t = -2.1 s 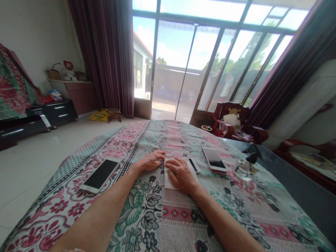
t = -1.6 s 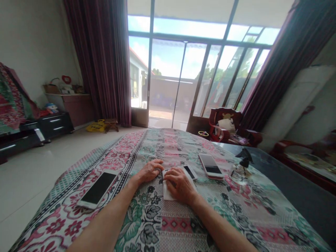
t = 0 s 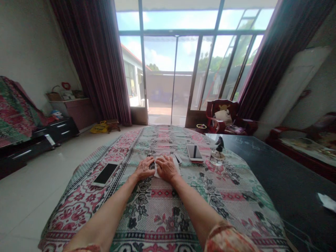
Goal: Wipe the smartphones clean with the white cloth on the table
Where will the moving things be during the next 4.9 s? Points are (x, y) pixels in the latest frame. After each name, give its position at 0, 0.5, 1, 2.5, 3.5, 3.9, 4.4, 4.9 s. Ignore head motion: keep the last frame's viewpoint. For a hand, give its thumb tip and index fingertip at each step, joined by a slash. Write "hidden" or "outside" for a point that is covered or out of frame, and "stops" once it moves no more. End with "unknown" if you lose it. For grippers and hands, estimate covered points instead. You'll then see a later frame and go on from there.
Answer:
white cloth: (166, 169) (167, 169) (173, 161) (171, 167) (171, 167) (172, 166) (172, 168) (174, 166)
right hand: (158, 166)/(155, 163) (160, 169)/(157, 168) (172, 155)/(169, 157) (169, 164)/(167, 165) (167, 161)/(164, 160) (166, 161)/(163, 158) (166, 162)/(163, 160) (170, 160)/(167, 158)

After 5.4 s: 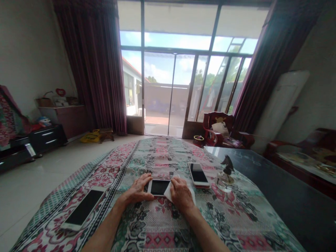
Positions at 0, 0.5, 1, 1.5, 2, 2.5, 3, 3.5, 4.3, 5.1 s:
white cloth: (177, 193) (183, 198) (178, 191) (183, 200) (178, 192) (183, 199) (182, 205) (169, 200) (177, 198) (182, 192)
right hand: (173, 185)/(169, 184) (178, 197)/(174, 189) (175, 185)/(172, 180) (180, 201)/(175, 191) (176, 188)/(172, 181) (180, 197)/(174, 192) (179, 202)/(170, 195) (165, 200)/(158, 197) (171, 198)/(166, 190) (176, 187)/(172, 185)

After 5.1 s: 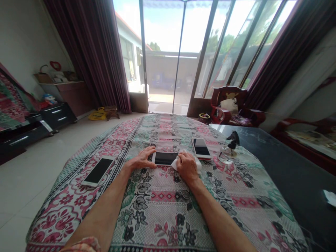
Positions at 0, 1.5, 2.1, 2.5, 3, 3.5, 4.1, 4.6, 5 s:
white cloth: (185, 162) (174, 164) (172, 161) (174, 156) (176, 161) (170, 159) (168, 159) (185, 157) (171, 158)
right hand: (179, 158)/(175, 157) (172, 160)/(168, 153) (174, 159)/(173, 160) (180, 152)/(178, 152) (180, 155)/(179, 151) (170, 161)/(167, 155) (164, 162)/(163, 155) (180, 154)/(181, 150) (166, 161)/(164, 157)

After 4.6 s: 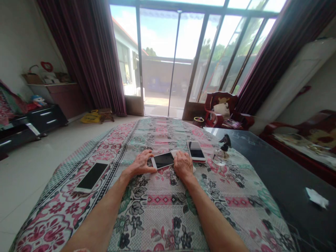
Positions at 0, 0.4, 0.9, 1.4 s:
white cloth: (181, 160) (167, 161) (177, 159) (166, 161)
right hand: (176, 157)/(176, 153) (162, 165)/(161, 160) (172, 158)/(171, 154) (162, 165)/(160, 159)

